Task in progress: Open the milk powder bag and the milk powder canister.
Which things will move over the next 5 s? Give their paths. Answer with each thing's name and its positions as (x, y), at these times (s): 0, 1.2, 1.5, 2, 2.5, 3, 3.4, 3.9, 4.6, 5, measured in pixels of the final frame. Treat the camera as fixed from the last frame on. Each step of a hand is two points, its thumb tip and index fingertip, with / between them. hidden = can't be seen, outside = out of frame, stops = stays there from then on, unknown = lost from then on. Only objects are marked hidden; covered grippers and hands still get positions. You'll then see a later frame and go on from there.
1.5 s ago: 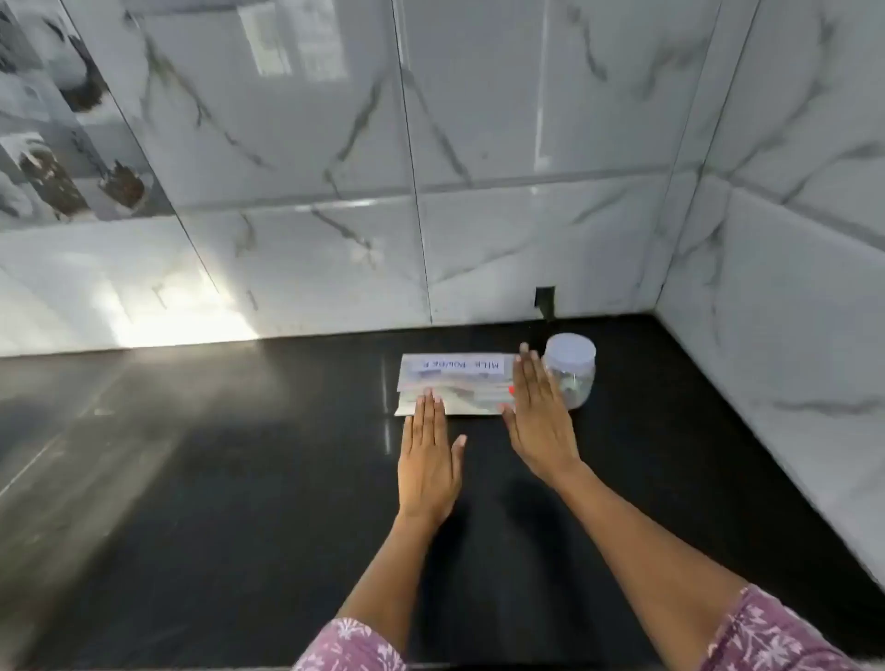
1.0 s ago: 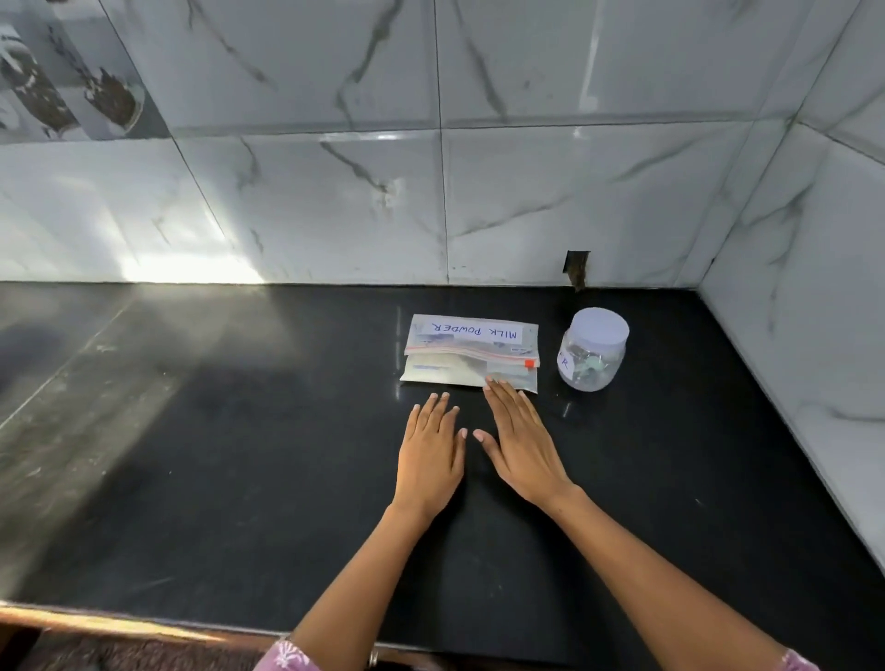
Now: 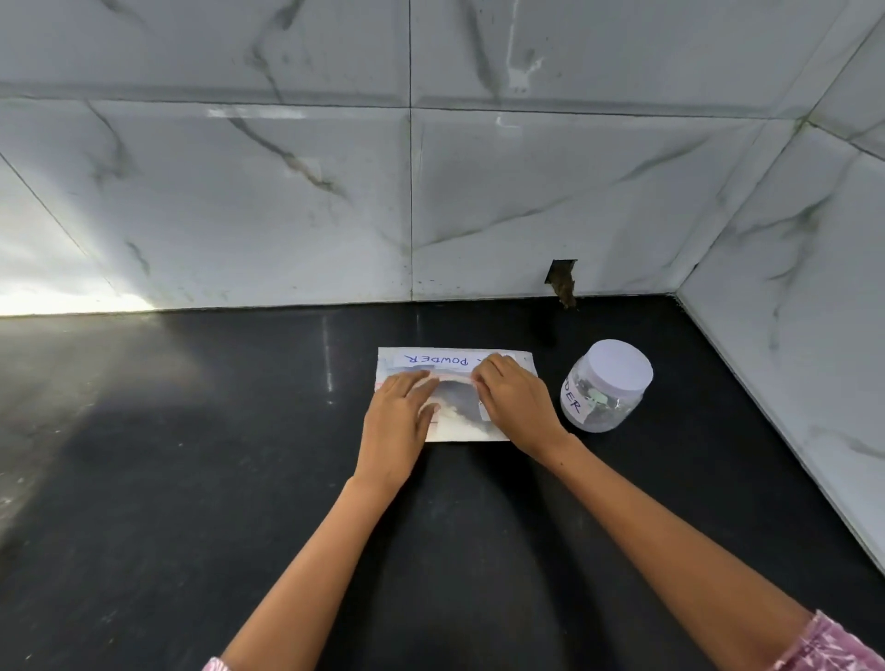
clear zip bag of milk powder: (456, 394) (460, 397) (460, 400) (454, 388) (456, 388) (448, 349) (459, 384) (470, 477) (473, 486) (473, 486)
left hand: (430, 404)/(436, 377) (433, 313)/(441, 299) (436, 323)/(442, 305) (424, 295)/(430, 286) (379, 318)/(403, 317) (326, 309)/(369, 273) (371, 425)/(383, 415) (440, 633)/(451, 618) (593, 489)/(585, 449) (624, 427)/(580, 375)
right hand: (480, 382)/(481, 384) (467, 324)/(467, 316) (451, 334)/(456, 309) (452, 329)/(455, 322) (504, 316)/(510, 310) (530, 275)/(528, 268) (557, 406)/(553, 401) (574, 590)/(569, 566) (637, 439)/(640, 442) (592, 376)/(623, 356)

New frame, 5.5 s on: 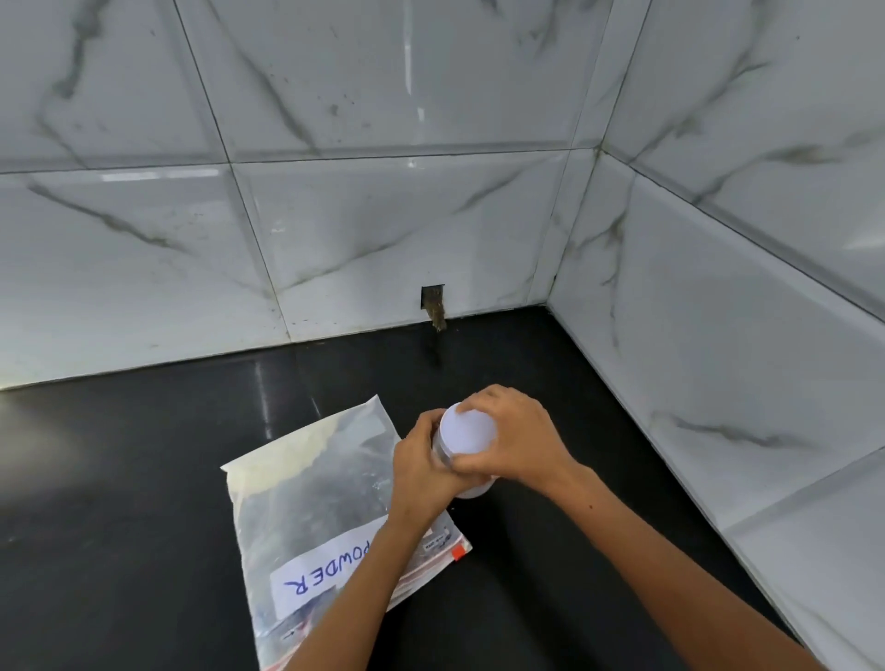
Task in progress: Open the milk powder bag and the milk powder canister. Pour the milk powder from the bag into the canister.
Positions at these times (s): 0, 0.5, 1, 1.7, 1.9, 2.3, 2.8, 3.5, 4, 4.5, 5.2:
clear zip bag of milk powder: (335, 526) (335, 526) (335, 526) (335, 526) (335, 526) (330, 512) (320, 462) (257, 430) (266, 407) (274, 399) (411, 381)
small clear labelled canister: (465, 463) (465, 469) (466, 464) (469, 449) (465, 459) (465, 459) (465, 459) (464, 465) (361, 503) (281, 532) (281, 532)
round white canister lid: (467, 429) (466, 436) (464, 429) (544, 513) (524, 547) (520, 557) stops
left hand: (500, 465)/(454, 411) (495, 473)/(447, 417) (490, 473)/(449, 426) (490, 492)/(437, 424) (451, 524)/(422, 470) (368, 597)/(371, 567) (251, 450)/(260, 452) (311, 390)/(315, 387) (288, 323)/(289, 312) (304, 322)/(303, 316) (330, 296)/(336, 282)
right hand: (450, 459)/(456, 409) (459, 475)/(439, 408) (449, 457)/(454, 397) (520, 536)/(550, 491) (502, 584)/(540, 531) (409, 580)/(417, 544) (382, 437)/(388, 439) (423, 432)/(438, 431) (363, 517)/(351, 506) (320, 513)/(326, 482) (506, 401)/(512, 405)

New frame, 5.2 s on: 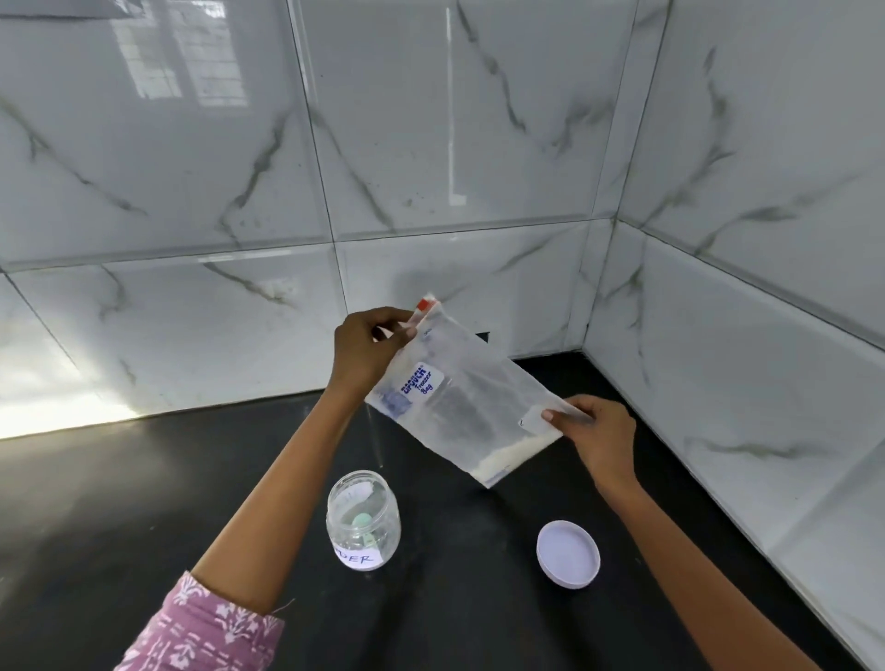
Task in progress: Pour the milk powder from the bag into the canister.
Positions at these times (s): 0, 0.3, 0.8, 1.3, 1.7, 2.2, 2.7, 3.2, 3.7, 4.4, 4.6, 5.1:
clear zip bag of milk powder: (467, 397) (469, 411) (455, 404) (462, 389) (452, 395) (450, 376) (474, 364) (463, 359) (455, 355) (451, 343) (447, 344) (439, 346)
left hand: (410, 327)/(414, 317) (408, 342)/(409, 343) (400, 341)/(403, 338) (413, 333)/(415, 324) (390, 347)/(389, 339) (383, 339)/(381, 325) (454, 297)/(451, 289) (394, 292)/(391, 281) (365, 421)/(368, 406) (361, 395)/(358, 390) (360, 405)/(358, 397) (356, 411)/(356, 402)
right hand: (545, 413)/(550, 415) (547, 423)/(555, 410) (536, 428)/(535, 424) (550, 403)/(547, 401) (541, 404)/(540, 397) (523, 397)/(508, 395) (487, 462)/(489, 426) (485, 441)/(483, 422) (502, 419)/(501, 395) (549, 384)/(534, 382) (546, 377)/(536, 374) (527, 375)/(527, 375)

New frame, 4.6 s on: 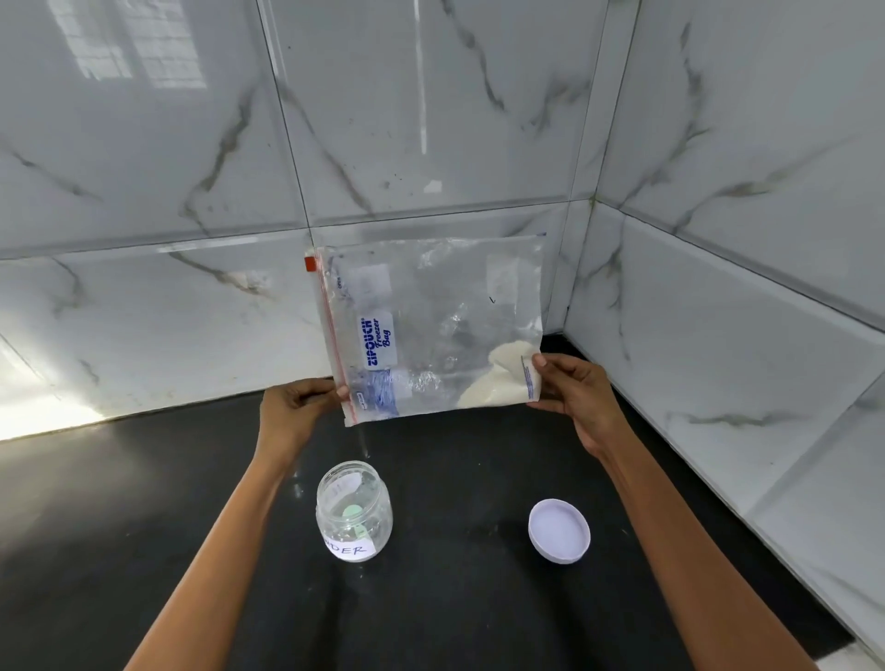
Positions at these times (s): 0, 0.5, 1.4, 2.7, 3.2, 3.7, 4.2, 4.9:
clear zip bag of milk powder: (434, 328) (426, 331) (419, 325) (408, 369) (386, 365) (381, 366) (376, 371) (358, 371)
left hand: (346, 395)/(344, 386) (342, 401)/(342, 391) (339, 396)/(335, 385) (324, 427)/(325, 419) (298, 458)/(299, 454) (317, 471)/(311, 470) (326, 488)/(320, 480) (307, 487)/(309, 478)
right hand: (535, 357)/(524, 355) (516, 357)/(516, 357) (514, 373)/(511, 356) (496, 399)/(487, 382) (477, 399)/(475, 392) (476, 390)/(474, 378) (470, 382)/(466, 377) (450, 356)/(441, 360)

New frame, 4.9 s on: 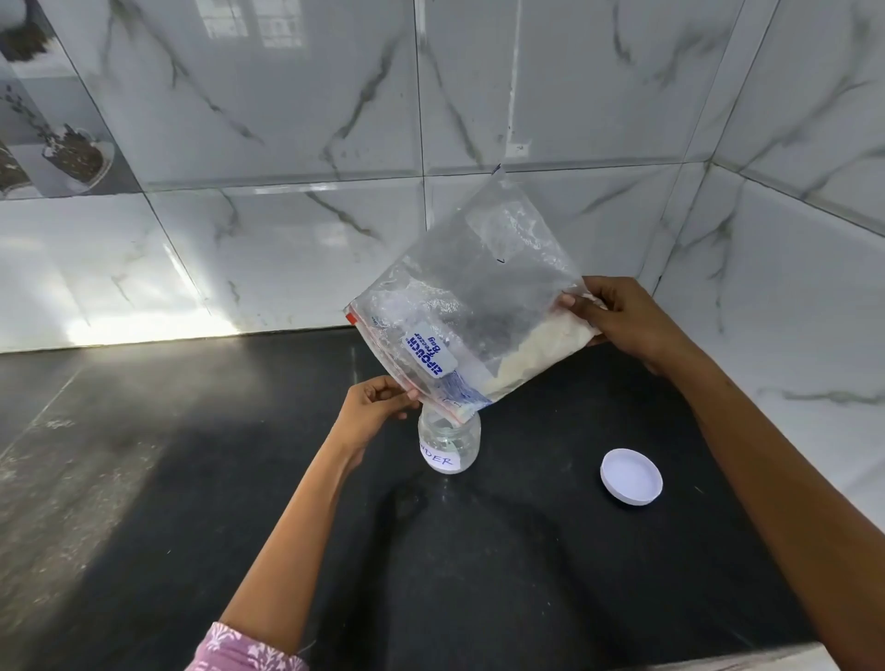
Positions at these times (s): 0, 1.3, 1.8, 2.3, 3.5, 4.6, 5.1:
clear zip bag of milk powder: (473, 300) (467, 300) (458, 301) (450, 298) (440, 306) (456, 302) (447, 305)
right hand: (562, 291)/(551, 295) (551, 285)/(543, 293) (531, 284)/(526, 284) (536, 285)/(530, 284) (523, 283)/(528, 294) (570, 281)/(561, 291) (561, 274)/(552, 284)

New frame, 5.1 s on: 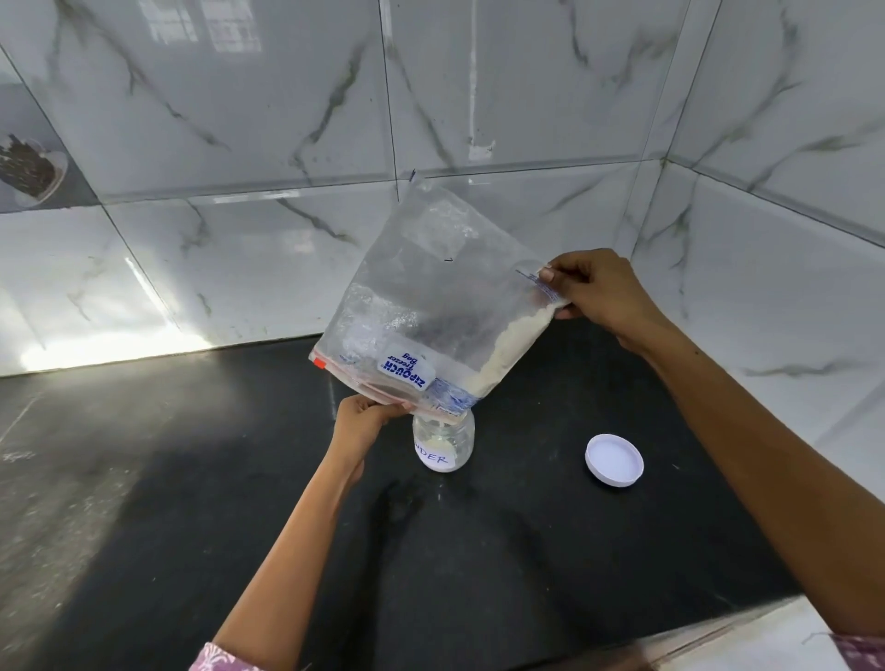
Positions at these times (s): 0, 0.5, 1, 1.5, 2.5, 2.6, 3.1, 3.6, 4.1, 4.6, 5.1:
clear zip bag of milk powder: (431, 304) (430, 307) (435, 300) (425, 298) (425, 311) (426, 301) (450, 309) stops
left hand: (411, 406)/(408, 393) (413, 405)/(412, 388) (417, 401)/(413, 396) (418, 401)/(416, 385) (416, 402)/(415, 389) (418, 401)/(416, 387) (368, 359)/(413, 378) (395, 388)/(409, 383) (412, 404)/(415, 384) stops
right hand: (541, 269)/(532, 279) (535, 285)/(531, 286) (536, 287)/(530, 280) (521, 285)/(514, 279) (512, 300)/(512, 295) (514, 297)/(513, 293) (506, 296)/(520, 300) (518, 302)/(522, 301) (521, 304)/(531, 304) (539, 292)/(548, 292) (513, 295)/(520, 295)

